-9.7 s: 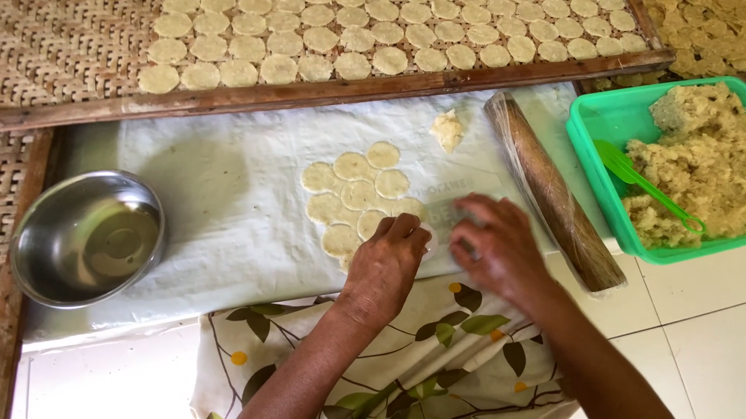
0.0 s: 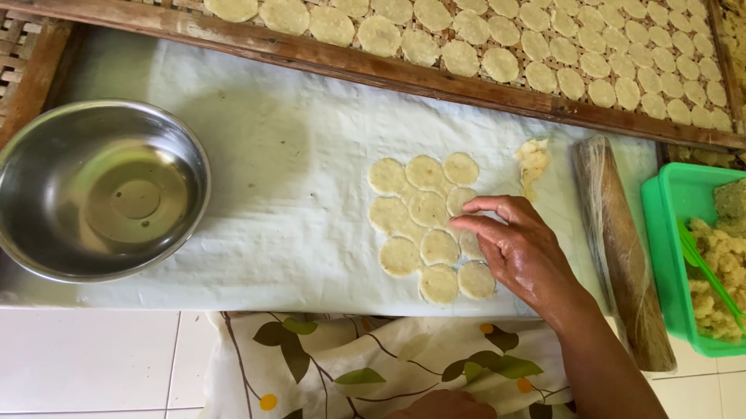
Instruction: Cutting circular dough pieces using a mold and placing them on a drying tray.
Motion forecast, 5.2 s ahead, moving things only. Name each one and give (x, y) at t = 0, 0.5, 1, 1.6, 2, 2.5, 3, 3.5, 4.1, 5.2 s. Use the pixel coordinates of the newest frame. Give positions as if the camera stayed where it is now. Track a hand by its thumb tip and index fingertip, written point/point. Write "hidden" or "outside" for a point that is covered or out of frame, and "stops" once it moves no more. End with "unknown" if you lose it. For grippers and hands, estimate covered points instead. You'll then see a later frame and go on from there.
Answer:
right hand: (484, 240)/(455, 226) (478, 230)/(446, 231) (462, 243)/(453, 232) (457, 252)/(461, 229) (534, 209)/(525, 193) (559, 192)/(534, 167) (442, 237)/(399, 222) (447, 227)/(411, 207) (446, 215)/(419, 200) (540, 177)/(526, 160)

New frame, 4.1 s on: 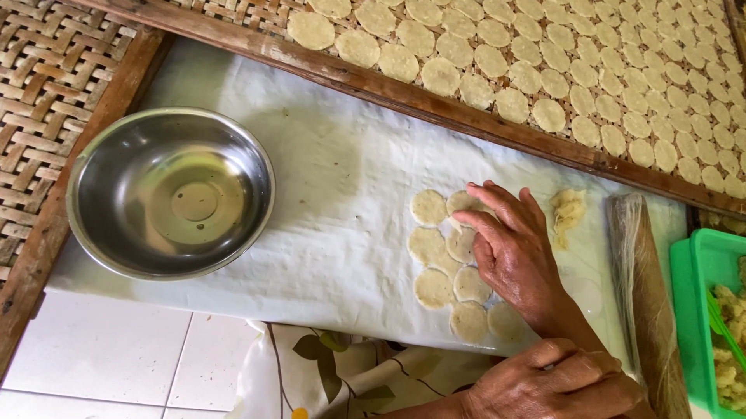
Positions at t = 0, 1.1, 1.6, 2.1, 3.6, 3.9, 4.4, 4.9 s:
left hand: (605, 393)/(624, 390) (603, 416)/(625, 407) (613, 416)/(623, 402) (610, 417)/(619, 407) outside/(619, 418) outside/(659, 417) unknown
right hand: (482, 236)/(459, 218) (575, 210)/(564, 193) (589, 219)/(579, 206) (609, 205)/(609, 175) (610, 221)/(629, 172) (609, 212)/(628, 166) (217, 237)/(238, 197) (333, 140)/(348, 123)

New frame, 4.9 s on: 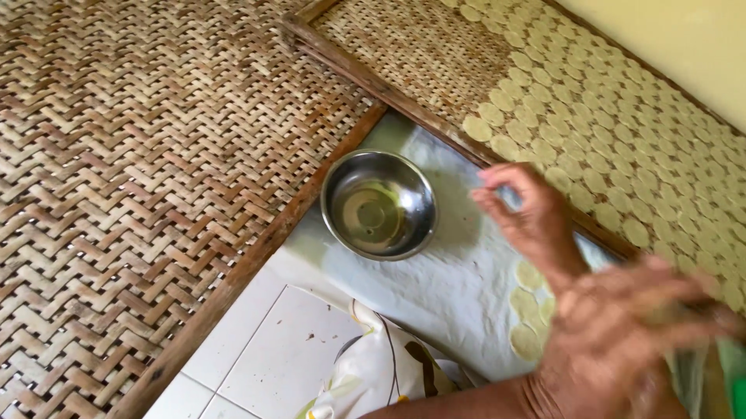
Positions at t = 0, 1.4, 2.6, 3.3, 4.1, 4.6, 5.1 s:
left hand: (684, 334)/(724, 321) (613, 210)/(562, 156) (533, 196)/(544, 181) (565, 252)/(592, 230) (570, 256)/(595, 234) stops
right hand: (473, 196)/(484, 188) (643, 374)/(629, 343) (561, 331)/(539, 310) (532, 328)/(514, 307) (515, 316)/(524, 307) (526, 322)/(527, 303) (539, 326)/(529, 300)

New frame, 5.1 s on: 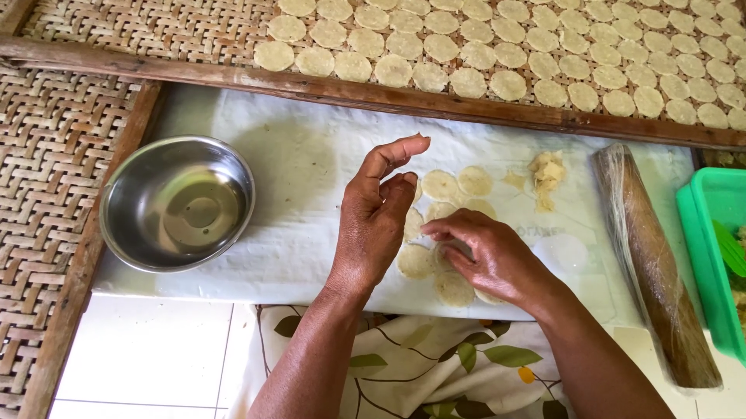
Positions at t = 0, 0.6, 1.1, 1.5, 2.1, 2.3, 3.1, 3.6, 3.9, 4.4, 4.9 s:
round dough disc: (474, 180) (474, 180) (474, 180) (474, 180) (474, 180) (474, 180) (474, 180) (474, 180) (474, 180) (454, 185) (439, 188)
right hand: (445, 252)/(426, 231) (436, 231)/(434, 226) (463, 257)/(439, 237) (580, 167)/(582, 139) (583, 186)/(556, 152) (547, 198)/(510, 180) (497, 209)/(468, 202) (486, 208)/(465, 196) (482, 209)/(460, 193) (456, 202)/(445, 179) (467, 206)/(455, 177)

